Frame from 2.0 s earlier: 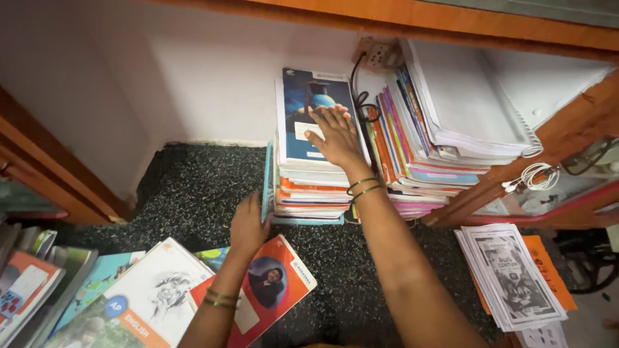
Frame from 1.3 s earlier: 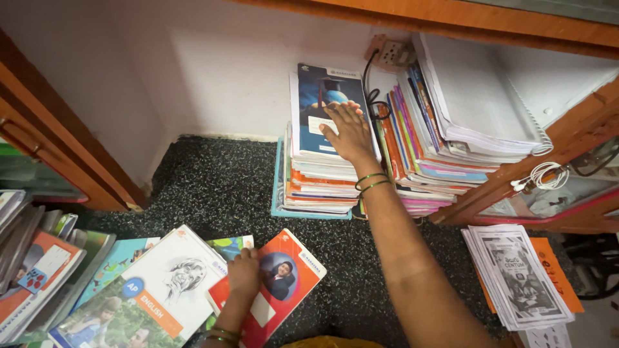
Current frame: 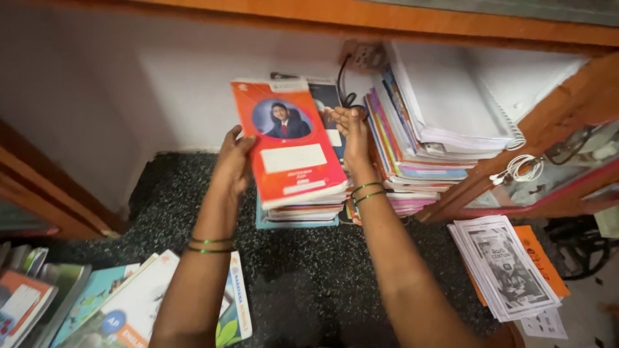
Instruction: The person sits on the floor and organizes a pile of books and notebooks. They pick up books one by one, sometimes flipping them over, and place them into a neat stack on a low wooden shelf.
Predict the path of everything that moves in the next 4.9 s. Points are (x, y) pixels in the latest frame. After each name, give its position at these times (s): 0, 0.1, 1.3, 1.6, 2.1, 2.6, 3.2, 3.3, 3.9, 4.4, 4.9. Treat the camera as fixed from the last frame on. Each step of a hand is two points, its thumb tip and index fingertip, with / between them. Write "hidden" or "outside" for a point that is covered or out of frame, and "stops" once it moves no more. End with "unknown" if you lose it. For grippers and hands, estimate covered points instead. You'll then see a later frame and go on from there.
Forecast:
red notebook with portrait: (288, 141) (296, 138) (312, 123) (312, 124) (310, 123) (313, 120) stops
white English textbook: (133, 314) (133, 314) (133, 314) (133, 314) (133, 314) (133, 314) (133, 314) (133, 314) outside (139, 343) (178, 297)
social studies textbooks with leaves and skyline: (232, 309) (232, 309) (232, 309) (232, 309) (232, 309) (232, 309) (232, 309) (232, 309) (232, 309) (232, 309) (230, 243)
left hand: (253, 137)/(241, 127) (261, 130)/(247, 123) (316, 170)/(281, 129) (315, 171)/(281, 131) (315, 167)/(281, 130) (316, 164)/(279, 127) (252, 256)/(229, 229) (234, 267)/(213, 243) outside outside outside
right hand: (354, 112)/(335, 111) (358, 111)/(340, 110) (301, 137)/(314, 115) (301, 135)/(315, 114) (303, 135)/(314, 113) (306, 133)/(317, 112) (306, 129)/(318, 109) stops

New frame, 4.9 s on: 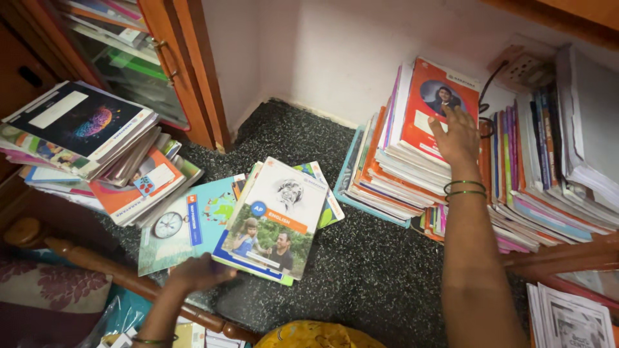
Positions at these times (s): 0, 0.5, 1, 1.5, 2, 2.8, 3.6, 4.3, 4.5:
white English textbook: (276, 218) (278, 215) (289, 227) (311, 250) (314, 247) (352, 197) (442, 132) (451, 115) (451, 115)
left hand: (234, 274)/(206, 264) (246, 192)/(220, 177) (254, 215)/(231, 195) (281, 222)/(264, 199) (291, 219)/(267, 189) (311, 211)/(298, 192) (409, 191)/(399, 125) (420, 161)/(409, 104) (422, 160)/(408, 107)
right hand: (430, 119)/(446, 105) (433, 120)/(449, 106) (433, 120)/(448, 108) (441, 124)/(443, 122) (333, 241)/(344, 232) (376, 207)/(385, 196) (464, 148)/(477, 131) (454, 128)/(470, 121) (454, 125)/(471, 114)

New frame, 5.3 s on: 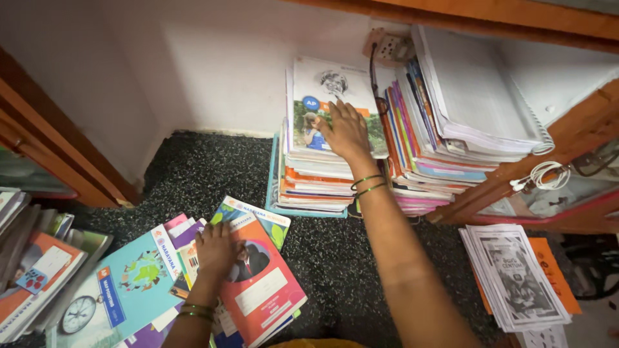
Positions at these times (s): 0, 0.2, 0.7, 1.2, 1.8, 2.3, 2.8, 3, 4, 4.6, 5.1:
orange-pink notebook with portrait: (254, 278) (260, 279) (262, 280) (261, 279) (261, 266) (257, 211) (327, 130) (331, 121) (336, 100) stops
blue-white illustrated notebook bundled with green books: (227, 331) (227, 331) (227, 331) (227, 331) (227, 331) (227, 331) (227, 331) (227, 331) (245, 292) (251, 295) (260, 275)
left hand: (243, 242)/(226, 221) (243, 245)/(221, 226) (245, 248)/(221, 234) (243, 246)/(222, 231) (234, 238)/(214, 233) (235, 207)/(193, 185) (310, 185)/(281, 154) (313, 170)/(292, 142) (227, 249)/(204, 230) (238, 251)/(220, 241) (257, 237)/(241, 230)
right hand: (319, 120)/(332, 103) (318, 121)/(331, 102) (321, 120)/(333, 102) (320, 118)/(332, 102) (298, 203)/(307, 168) (297, 224)/(297, 218) (356, 148)/(360, 135) (360, 147)/(382, 126) (326, 135)/(332, 114) (329, 136)/(335, 117) (285, 250)/(286, 247)

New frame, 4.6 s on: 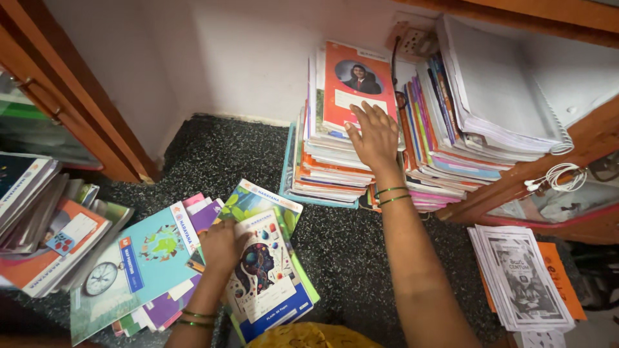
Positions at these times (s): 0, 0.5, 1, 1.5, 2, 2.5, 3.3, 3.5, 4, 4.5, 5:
blue-white illustrated notebook bundled with green books: (265, 274) (278, 253) (305, 233) (309, 236) (330, 180) (365, 126) (361, 100) (360, 91) (359, 86) (353, 81) (353, 81)
social studies textbooks with leaves and skyline: (253, 203) (253, 203) (253, 203) (253, 203) (253, 203) (253, 203) (253, 203) (253, 203) (248, 226) (245, 237) (249, 241)
left hand: (250, 234)/(233, 223) (272, 220)/(257, 212) (282, 238)/(261, 210) (276, 245)/(276, 238) (289, 191)/(287, 179) (335, 184)/(308, 142) (329, 154)/(305, 119) (324, 136)/(305, 108) (321, 128)/(306, 101) (238, 225)/(212, 206) (239, 233)/(212, 221)
right hand: (348, 126)/(355, 106) (297, 235)/(297, 234) (327, 231)/(327, 217) (327, 245)/(327, 224) (345, 226)/(344, 214) (394, 155)/(406, 138) (367, 157)/(359, 137) (359, 154)/(357, 129) (340, 135)/(352, 108) stops

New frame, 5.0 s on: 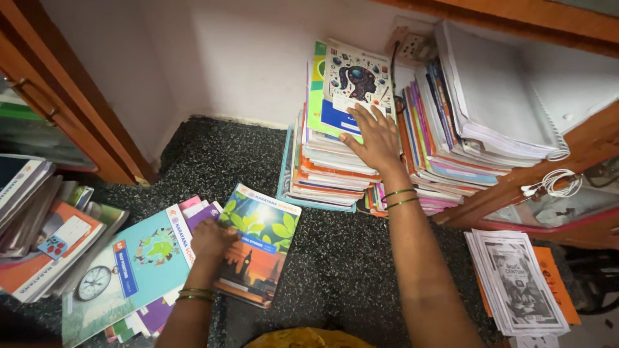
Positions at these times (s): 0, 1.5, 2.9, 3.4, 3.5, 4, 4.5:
social studies textbooks with leaves and skyline: (250, 245) (337, 220) (516, 98) (517, 83) (519, 79) (501, 80) (501, 80)
teal map book with globe and compass: (128, 272) (128, 272) (128, 272) (128, 272) (128, 272) (112, 272) (129, 277)
left hand: (239, 235)/(212, 223) (301, 244)/(282, 234) (500, 154)/(494, 100) (476, 138)/(481, 103) (458, 150)/(468, 118) (199, 229)/(172, 219) (100, 306)/(64, 336)
right hand: (340, 136)/(351, 109) (349, 257)/(341, 233) (545, 156)/(598, 127) (505, 120)/(516, 101) (488, 117)/(498, 94) (467, 124)/(491, 102) (324, 179)/(327, 163)

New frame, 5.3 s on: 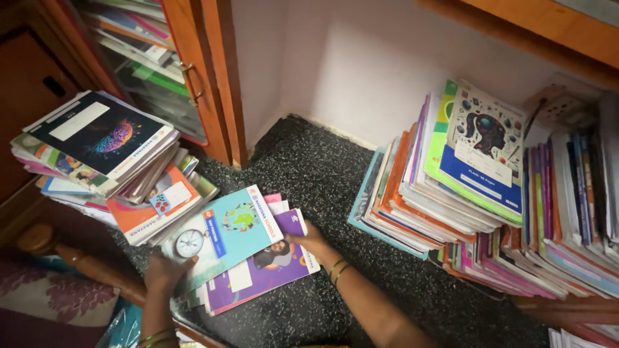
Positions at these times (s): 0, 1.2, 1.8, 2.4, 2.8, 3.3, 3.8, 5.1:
teal map book with globe and compass: (217, 237) (327, 289) (331, 282) (373, 263) (464, 208) (494, 176) (496, 147) (491, 146)
purple notebook bundled with pink and green books: (259, 266) (340, 329) (340, 327) (360, 314) (360, 314) (360, 314) (360, 314) (362, 307)
left hand: (197, 260)/(166, 261) (291, 298)/(264, 283) (313, 275)/(298, 244) (315, 247)/(312, 246) (391, 214)/(393, 200) (426, 156)/(421, 144) (356, 222)/(349, 216) (328, 254)/(318, 237)
right hand: (285, 237)/(288, 227) (379, 273)/(391, 267) (376, 300)/(383, 286) (405, 321)/(402, 286) (478, 269)/(491, 245) (450, 237)/(471, 205) (451, 187)/(465, 161) (450, 183)/(470, 155)

